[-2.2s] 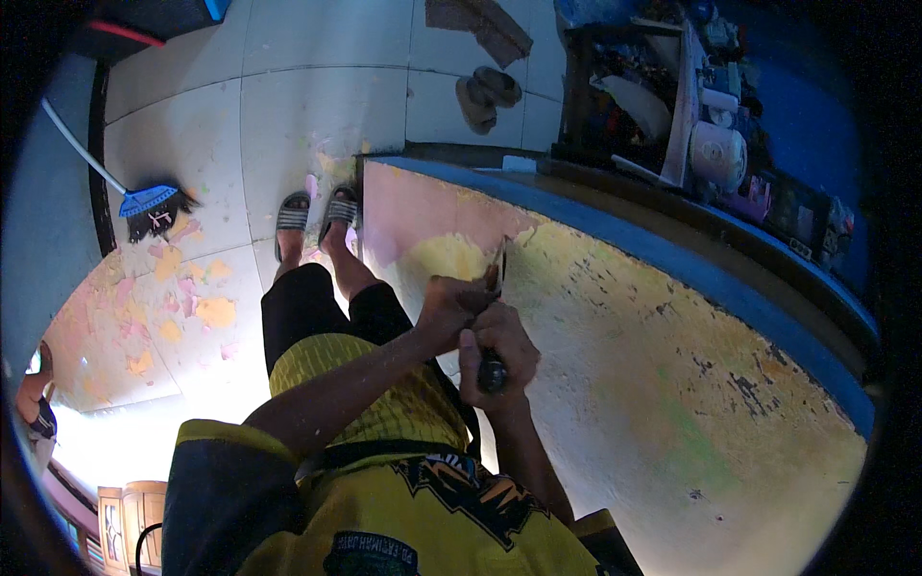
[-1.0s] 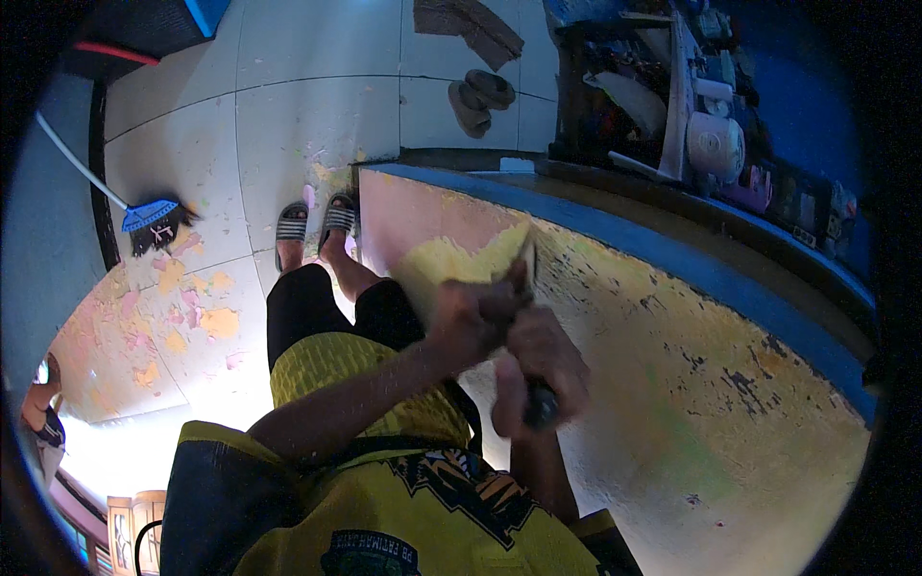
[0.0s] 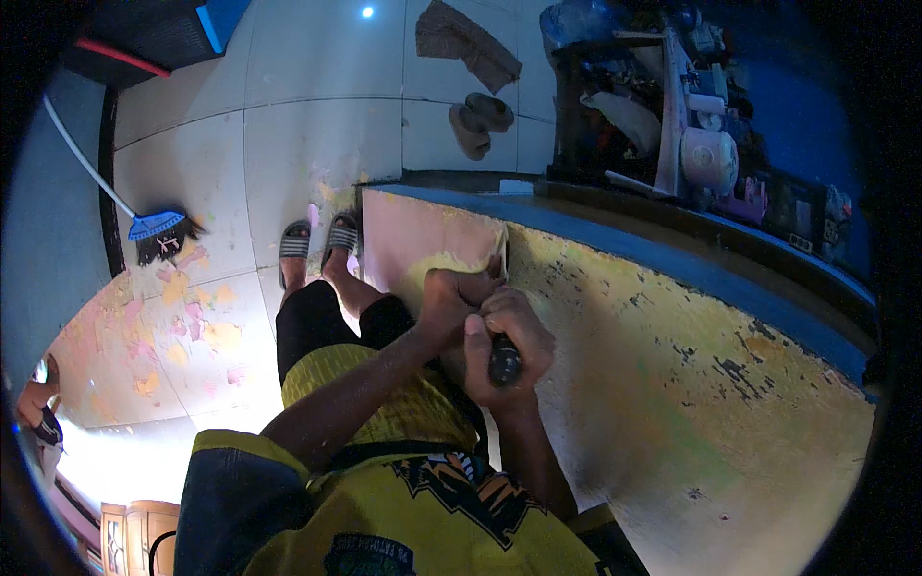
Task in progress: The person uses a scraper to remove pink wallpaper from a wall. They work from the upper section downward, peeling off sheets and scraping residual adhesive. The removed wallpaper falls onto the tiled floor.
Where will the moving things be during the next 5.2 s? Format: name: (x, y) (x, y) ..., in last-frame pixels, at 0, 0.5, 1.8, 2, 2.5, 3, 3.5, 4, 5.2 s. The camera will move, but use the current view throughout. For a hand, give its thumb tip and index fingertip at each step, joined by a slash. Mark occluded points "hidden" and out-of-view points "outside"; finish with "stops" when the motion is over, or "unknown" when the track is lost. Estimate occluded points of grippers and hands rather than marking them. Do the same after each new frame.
metal scraper with black handle: (503, 291) (507, 293) (496, 304) (501, 313) (485, 306) (467, 313) (471, 316) (473, 330) (467, 327)
left hand: (507, 305)/(501, 306) (506, 309)/(500, 308) (486, 322)/(484, 311) (486, 326)/(480, 318) (480, 329)/(472, 320) (473, 330)/(468, 315) (472, 332)/(466, 311) (465, 336)/(463, 324) (460, 339)/(457, 322)
right hand: (489, 327)/(500, 328) (479, 324)/(491, 334) (470, 331)/(476, 340) (466, 336)/(470, 345) (463, 335)/(467, 349) (448, 340)/(451, 351) (445, 341)/(450, 353) (437, 348)/(445, 358) (438, 342)/(445, 350)

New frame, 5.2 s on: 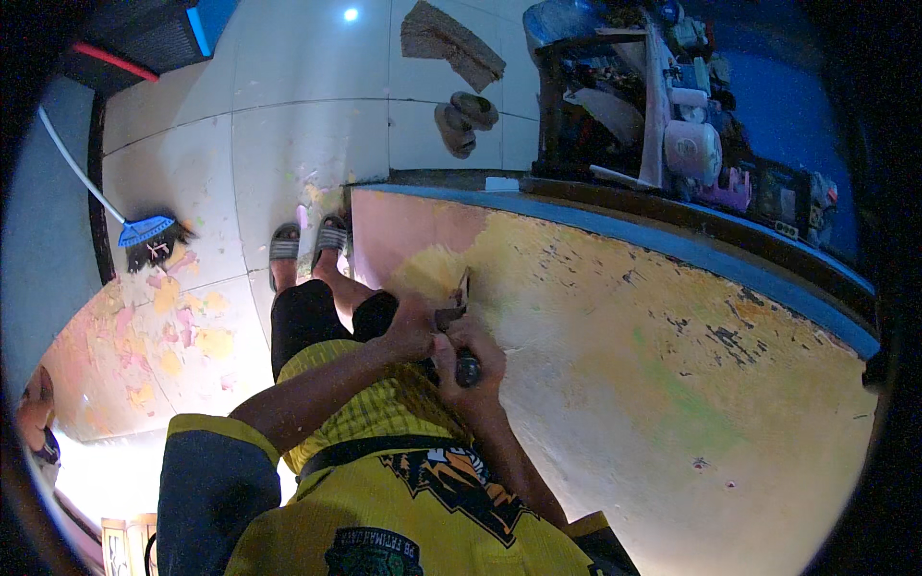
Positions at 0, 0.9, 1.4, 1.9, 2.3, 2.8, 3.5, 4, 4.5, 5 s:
metal scraper with black handle: (462, 317) (482, 271) (490, 264) (502, 268) (516, 258) (501, 264) stops
left hand: (455, 331)/(451, 314) (460, 287)/(465, 291) (491, 288)/(486, 277) (494, 286)/(484, 280) (504, 287)/(498, 274) (498, 285)/(488, 280) (496, 285)/(486, 283) (495, 277)/(487, 272) (490, 274)/(480, 271) (485, 273)/(480, 266)
right hand: (435, 331)/(443, 339) (468, 296)/(474, 311) (465, 282)/(473, 291) (482, 280)/(485, 291) (510, 261)/(512, 273) (483, 272)/(488, 289) (472, 276)/(478, 289) (475, 269)/(478, 279) (472, 269)/(473, 278) (465, 268)/(474, 276)

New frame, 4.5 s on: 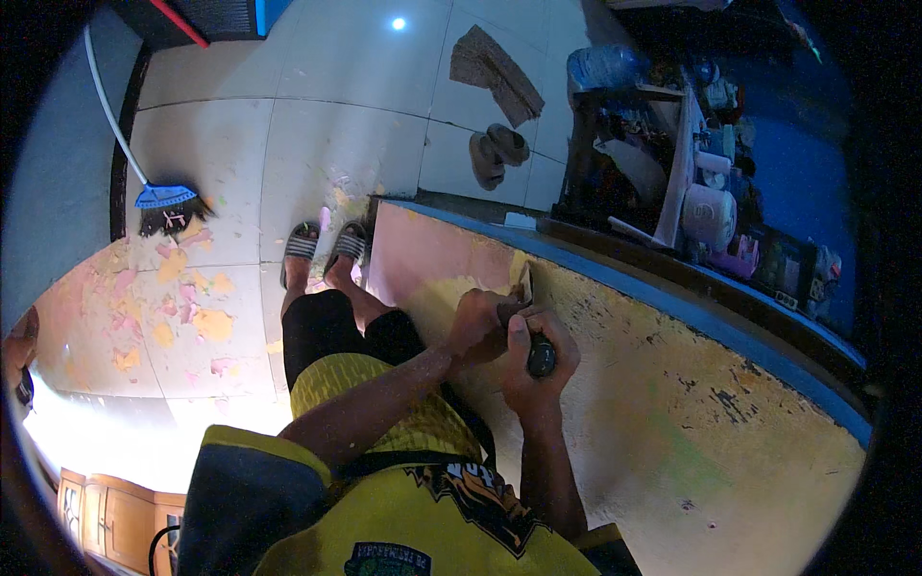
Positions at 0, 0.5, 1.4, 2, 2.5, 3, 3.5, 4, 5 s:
metal scraper with black handle: (529, 304) (529, 306) (517, 325) (514, 324) (497, 315) (488, 316) (478, 318) (467, 314) (486, 310)
left hand: (515, 313)/(506, 309) (512, 312)/(507, 305) (515, 347)/(514, 339) (500, 343)/(490, 336) (489, 337)/(482, 335) (479, 335)/(474, 331) (474, 341)/(463, 335) (459, 334)/(457, 326) (490, 323)/(483, 302)
right hand: (513, 311)/(512, 319) (509, 309)/(514, 318) (516, 339)/(514, 345) (500, 337)/(501, 344) (488, 334)/(491, 340) (475, 334)/(476, 339) (467, 338)/(467, 343) (460, 334)/(461, 336) (472, 326)/(475, 329)

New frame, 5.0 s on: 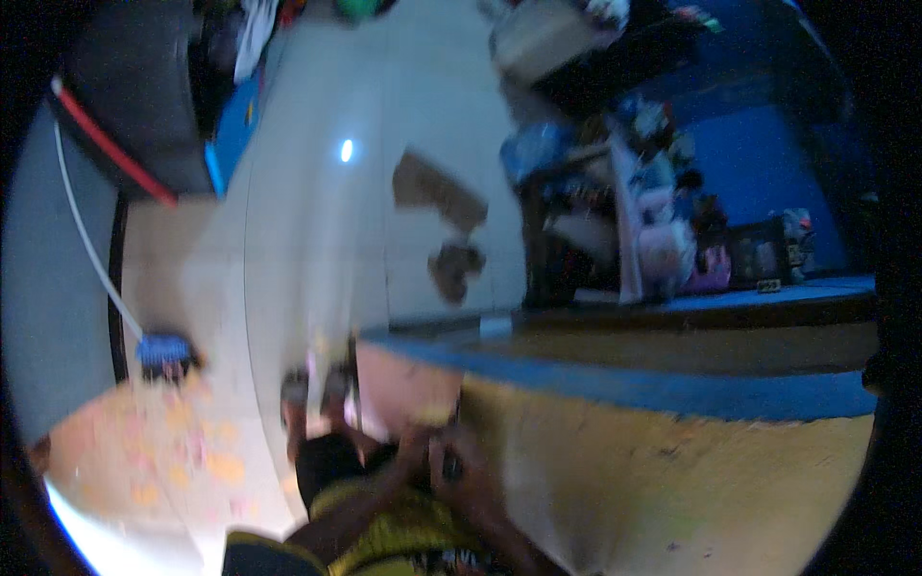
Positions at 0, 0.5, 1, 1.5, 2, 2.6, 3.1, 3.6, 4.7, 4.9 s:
metal scraper with black handle: (454, 429) (447, 425) (426, 468) (407, 506) (390, 539) (369, 510) (369, 444) (347, 392) (456, 452) (462, 449)
small piece of sandpaper: hidden hidden hidden hidden (348, 550) (348, 520) (352, 445) (347, 375) (470, 432) (473, 430)
left hand: (464, 437)/(455, 420) (454, 405)/(443, 382) (454, 379)/(438, 347) (426, 411)/(410, 364) outside/(357, 538) (355, 546)/(353, 509) (354, 458)/(359, 442) (352, 387)/(356, 377) (464, 452)/(471, 433) (467, 449)/(474, 433)
right hand: (438, 447)/(442, 448) (439, 426)/(442, 425) (380, 450)/(390, 445) (360, 463)/(373, 456) (419, 525)/(421, 524) (401, 485)/(403, 502) (383, 434)/(384, 441) (334, 398)/(343, 400) (450, 479)/(452, 466) (456, 474)/(452, 467)

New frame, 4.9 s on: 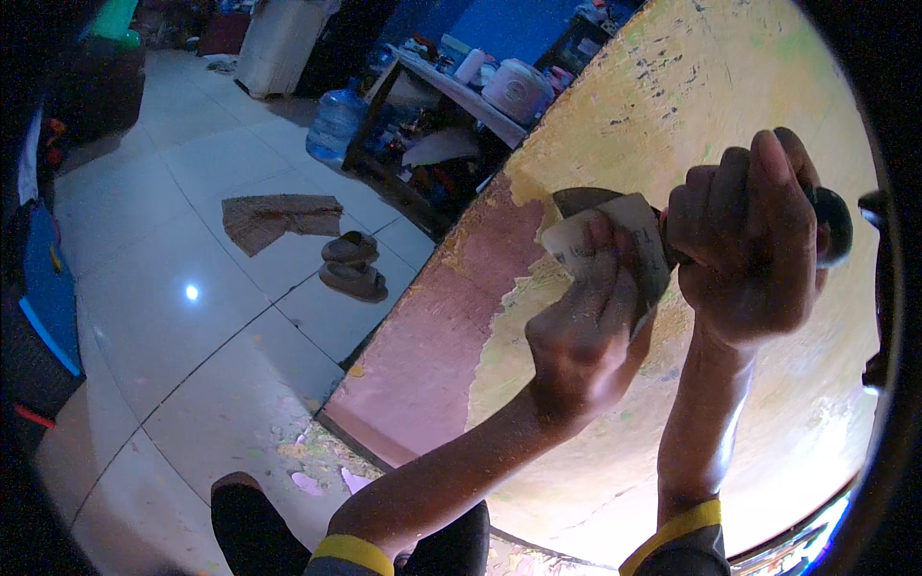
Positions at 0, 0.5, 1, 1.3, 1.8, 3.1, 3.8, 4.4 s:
metal scraper with black handle: (666, 236) (638, 226) (625, 234) (634, 227) (645, 240) (602, 184) (616, 194) (626, 181)
small piece of sandpaper: (609, 245) (581, 243) (575, 255) (585, 253) (586, 260) (554, 216) (566, 231) (579, 223)
left hand: (629, 292)/(621, 235) (619, 284)/(610, 225) (619, 293)/(614, 243) (629, 295)/(622, 247) (617, 314)/(603, 260) (594, 274)/(577, 237) (616, 284)/(593, 250) (604, 288)/(588, 266)
right hand: (772, 174)/(744, 197) (743, 109)/(729, 159) (728, 115)/(709, 160) (739, 118)/(716, 153) (713, 121)/(734, 191) (663, 78)/(622, 48) (670, 79)/(653, 69) (664, 57)/(682, 106)

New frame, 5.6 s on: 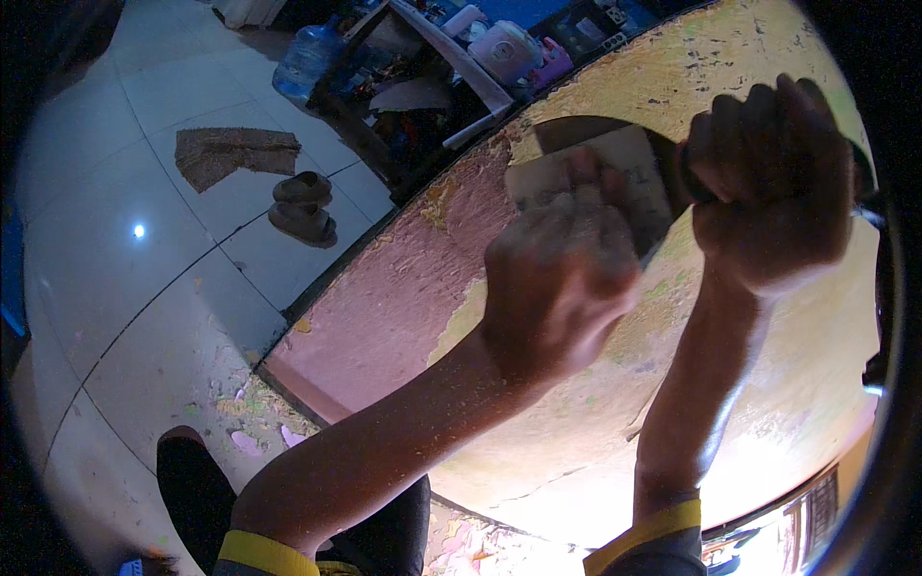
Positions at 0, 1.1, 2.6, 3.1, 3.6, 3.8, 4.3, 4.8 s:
metal scraper with black handle: (680, 176) (636, 157) (550, 196) (529, 210) (513, 221) (495, 224) (535, 223) (535, 226)
small piece of sandpaper: (594, 184) (554, 174) (496, 214) (479, 221) (469, 232) (453, 240) (490, 241) (488, 238)
left hand: (605, 273)/(610, 210) (583, 243)/(584, 179) (542, 270)/(537, 233) (536, 272)/(510, 225) (512, 288)/(490, 262) (503, 285)/(490, 248) (523, 304)/(506, 262) (513, 297)/(503, 270)
right hand: (801, 110)/(759, 166) (692, 116)/(687, 53) (585, 128)/(569, 102) (593, 94)/(579, 94) (542, 135)/(539, 138) (544, 142)/(540, 154) (627, 175)/(590, 182) (565, 171)/(560, 187)

